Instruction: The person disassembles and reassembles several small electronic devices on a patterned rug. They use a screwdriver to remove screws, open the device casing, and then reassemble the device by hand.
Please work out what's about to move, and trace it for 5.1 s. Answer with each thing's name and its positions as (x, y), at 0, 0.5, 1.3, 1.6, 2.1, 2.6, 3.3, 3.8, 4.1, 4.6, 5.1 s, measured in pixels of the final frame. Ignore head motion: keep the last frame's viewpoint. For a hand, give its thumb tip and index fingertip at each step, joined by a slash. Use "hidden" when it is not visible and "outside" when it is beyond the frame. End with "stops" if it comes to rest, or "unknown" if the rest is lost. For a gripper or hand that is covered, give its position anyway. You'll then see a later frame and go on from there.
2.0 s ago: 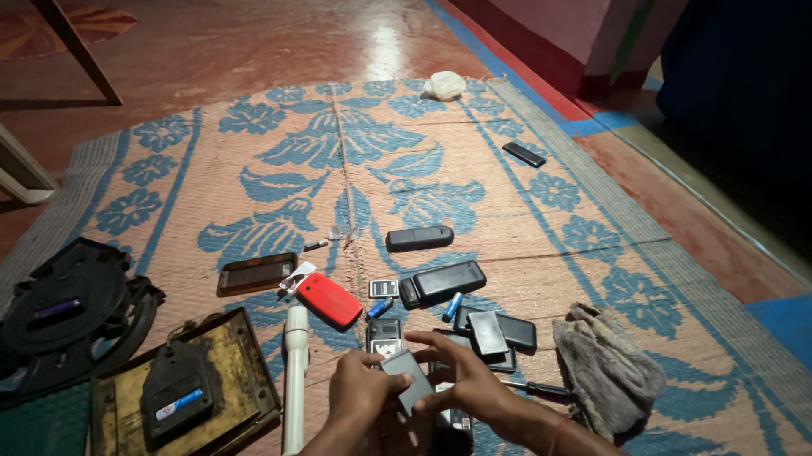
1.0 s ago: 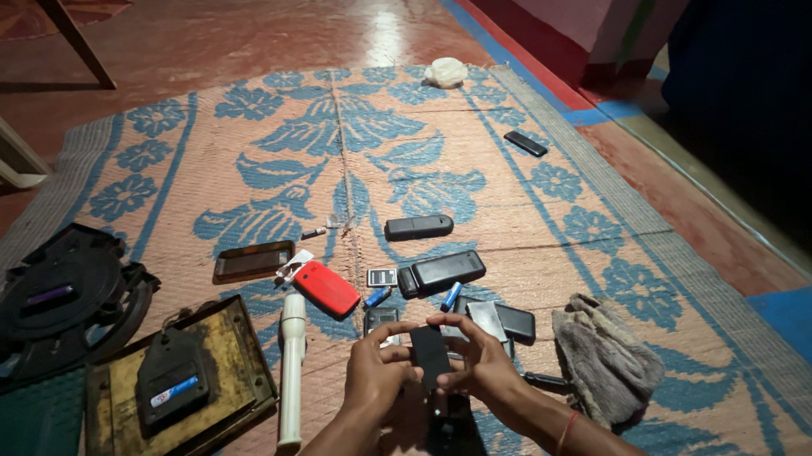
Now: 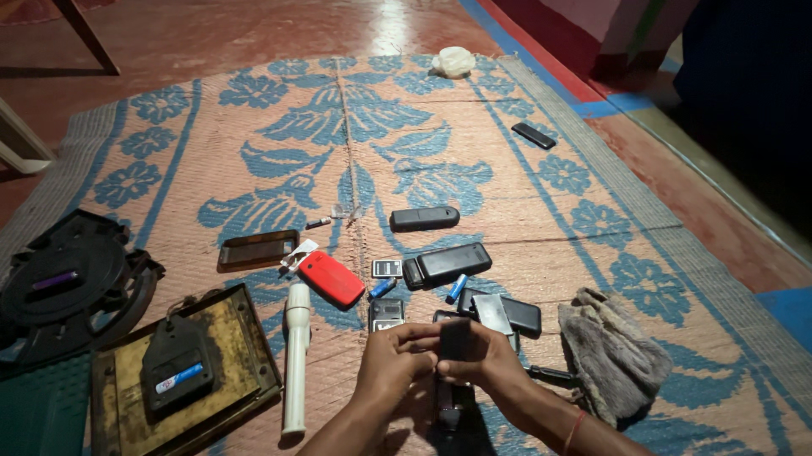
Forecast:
dark grey phone battery: (457, 342) (463, 334) (451, 377) (452, 376) (452, 380) (449, 376) (439, 392) (435, 395) (430, 398) (429, 381) (430, 381)
black keypad phone body: (450, 390) (450, 390) (450, 368) (451, 366) (451, 368) (448, 374) (437, 395) (431, 401) (426, 404) (423, 387) (424, 386)
left hand: (434, 358)/(442, 332) (441, 350)/(444, 370) (431, 402)/(426, 382) (435, 402)/(427, 382) (439, 405)/(427, 395) (436, 386)/(429, 386) (430, 372)/(435, 374) (428, 372)/(428, 378) (423, 366)/(416, 383) (428, 386)/(413, 362) (424, 391)/(407, 365)
right hand: (440, 370)/(438, 332) (469, 333)/(470, 313) (453, 367)/(452, 350) (456, 364)/(455, 349) (454, 367)/(474, 343) (443, 375)/(459, 358) (441, 370)/(440, 363) (439, 370)/(445, 368) (431, 374)/(431, 375) (438, 390)/(431, 386) (439, 391)/(434, 377)

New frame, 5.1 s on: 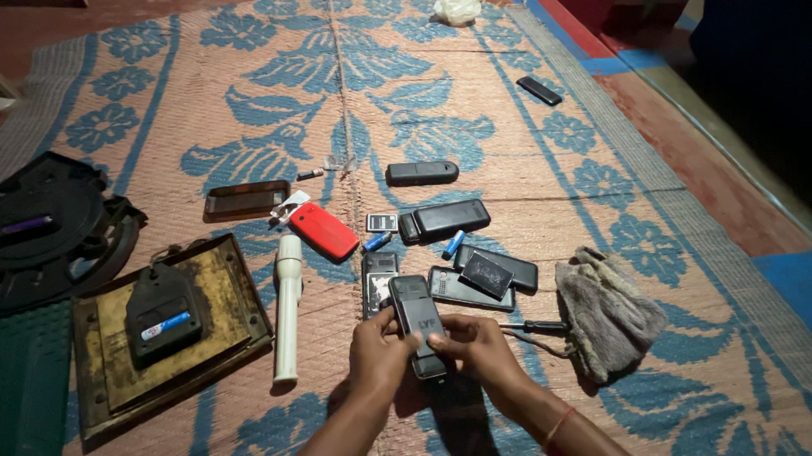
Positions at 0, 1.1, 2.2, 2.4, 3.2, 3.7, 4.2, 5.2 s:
dark grey phone battery: (421, 331) (415, 324) (412, 313) (411, 312) (429, 343) (431, 349) (425, 342) hidden
black keypad phone body: (417, 328) (413, 323) (411, 315) (410, 313) (425, 342) (429, 349) (425, 342) (429, 352)
left hand: (414, 340)/(398, 315) (412, 339)/(403, 320) (419, 336)/(413, 327) (419, 328)/(404, 315) (412, 357)/(400, 292) (442, 431)/(411, 292) (445, 406)/(407, 283) (443, 406)/(412, 283)
right hand: (430, 339)/(426, 327) (411, 360)/(432, 337) (421, 354)/(438, 341) (421, 352)/(426, 337) (442, 381)/(421, 306) (447, 398)/(439, 319) (416, 337)/(438, 310) (421, 309)/(434, 302)

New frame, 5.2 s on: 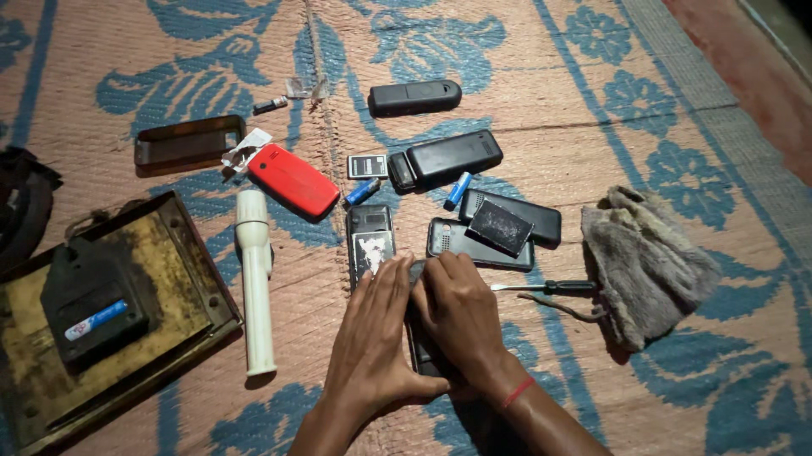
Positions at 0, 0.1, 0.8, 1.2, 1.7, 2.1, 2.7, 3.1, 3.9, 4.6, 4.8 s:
dark grey phone battery: hidden hidden (420, 299) (419, 306) (441, 292) (448, 296) (439, 297) (441, 292) (439, 295) (442, 294) (448, 297)
black keypad phone body: (424, 332) (423, 330) (419, 309) (419, 313) (423, 318) (433, 312) stops
left hand: (441, 388)/(401, 254) (444, 387)/(398, 256) (434, 373)/(392, 247) (393, 338)/(395, 252) (386, 335)/(388, 327) (420, 332)/(404, 323) (414, 330)/(409, 308) (419, 330)/(415, 306) (421, 326)/(424, 303) stops
right hand: (413, 284)/(427, 276) (416, 282)/(429, 275) (405, 323)/(431, 266) (401, 335)/(430, 281) (422, 302)/(447, 272) (430, 303)/(453, 280) (420, 311)/(455, 271) (419, 306)/(455, 268) (421, 316)/(450, 270) (431, 307)/(456, 274) (441, 295)/(458, 272)

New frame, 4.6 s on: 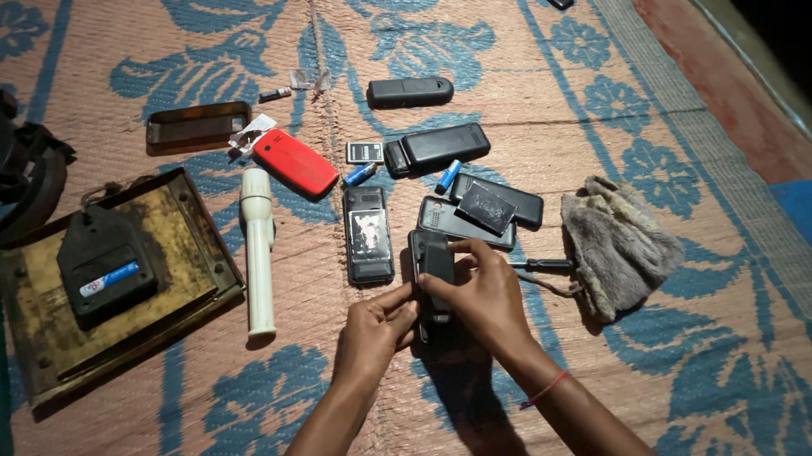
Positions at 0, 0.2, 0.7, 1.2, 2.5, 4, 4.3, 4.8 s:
dark grey phone battery: (438, 271) (444, 275) (441, 279) (437, 279) (424, 304) (412, 298) (419, 307) (416, 297)
black keypad phone body: (431, 286) (433, 286) (432, 286) (432, 289) (424, 299) (411, 293) (416, 302) (414, 293)
black phone back cover: (466, 224) (466, 224) (466, 224) (466, 224) (466, 224) (466, 224) (449, 221) (441, 231)
left hand: (416, 306)/(420, 284) (418, 306)/(423, 286) (418, 307)/(417, 286) (416, 309)/(414, 295) (419, 272)/(415, 266) (417, 281)/(401, 267) (417, 286)/(402, 269) (408, 273)/(399, 268)
right hand: (427, 283)/(452, 253) (437, 272)/(454, 251) (431, 281)/(447, 256) (423, 289)/(449, 262) (428, 279)/(424, 271) (428, 276)/(426, 270) (484, 250)/(472, 218) (470, 226)/(463, 232)

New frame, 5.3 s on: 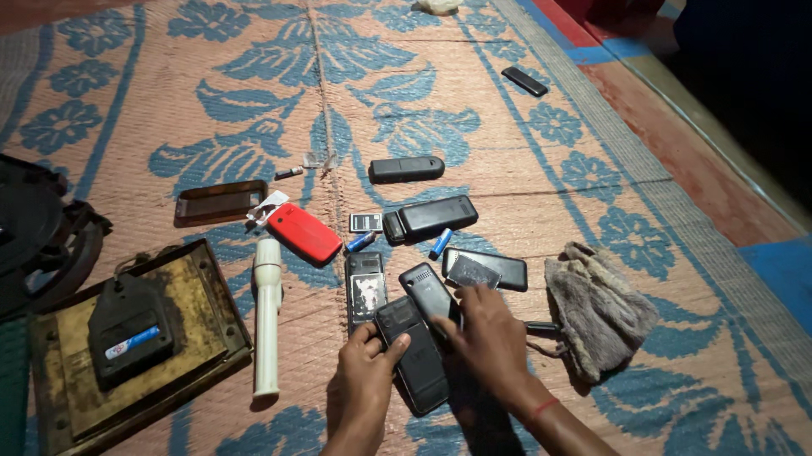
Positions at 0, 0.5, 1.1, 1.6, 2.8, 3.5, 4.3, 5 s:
dark grey phone battery: (415, 360) (415, 359) (416, 359) (417, 360) (400, 374) (399, 376) (398, 372) hidden
black keypad phone body: (412, 356) (412, 354) (413, 354) (414, 356) (398, 370) (396, 373) (396, 369) (388, 369)
black phone back cover: (433, 301) (426, 309) (426, 309) (426, 309) (417, 311) (425, 315) (427, 333) (401, 361)
silver and black phone battery: (471, 272) (473, 272) (460, 303) (468, 304) (480, 317) stops
left hand: (407, 336)/(397, 329) (405, 333)/(397, 330) (405, 334)/(396, 329) (406, 342)/(390, 337) (381, 350)/(376, 338) (373, 348)/(365, 338) (376, 348)/(376, 342) (367, 342)/(371, 338)
right hand: (439, 322)/(463, 303) (441, 317)/(467, 303) (468, 336)/(462, 304) (462, 327)/(471, 305) (421, 335)/(438, 308) (416, 346)/(456, 322) (448, 335)/(444, 336) (418, 368)/(413, 341)

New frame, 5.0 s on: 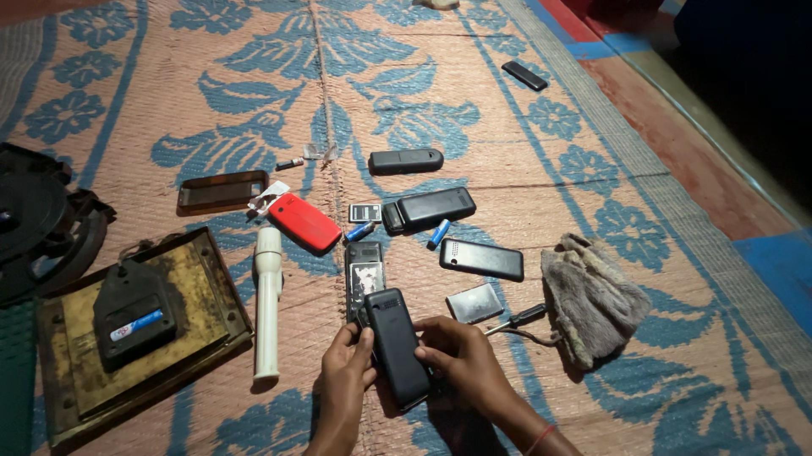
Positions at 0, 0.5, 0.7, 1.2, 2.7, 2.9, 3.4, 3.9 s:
black keypad phone body: (386, 356) (388, 358) (387, 357) (389, 356) (401, 380) (400, 377) (397, 371) (367, 324)
black phone back cover: (398, 347) (393, 354) (391, 353) (392, 354) (401, 379) (400, 377) (397, 370) (367, 323)
left hand: (366, 329)/(370, 326) (384, 336)/(370, 323) (388, 340)/(368, 322) (390, 341)/(372, 322) (408, 348)/(400, 338) (396, 348)/(393, 341) (401, 346)/(393, 328) (370, 329)/(354, 321)
right hand: (415, 354)/(411, 328) (414, 362)/(413, 335) (415, 375)/(413, 343) (419, 383)/(410, 347) (401, 322)/(400, 332) (413, 327)/(406, 329) (406, 334)/(403, 322) (406, 347)/(408, 358)

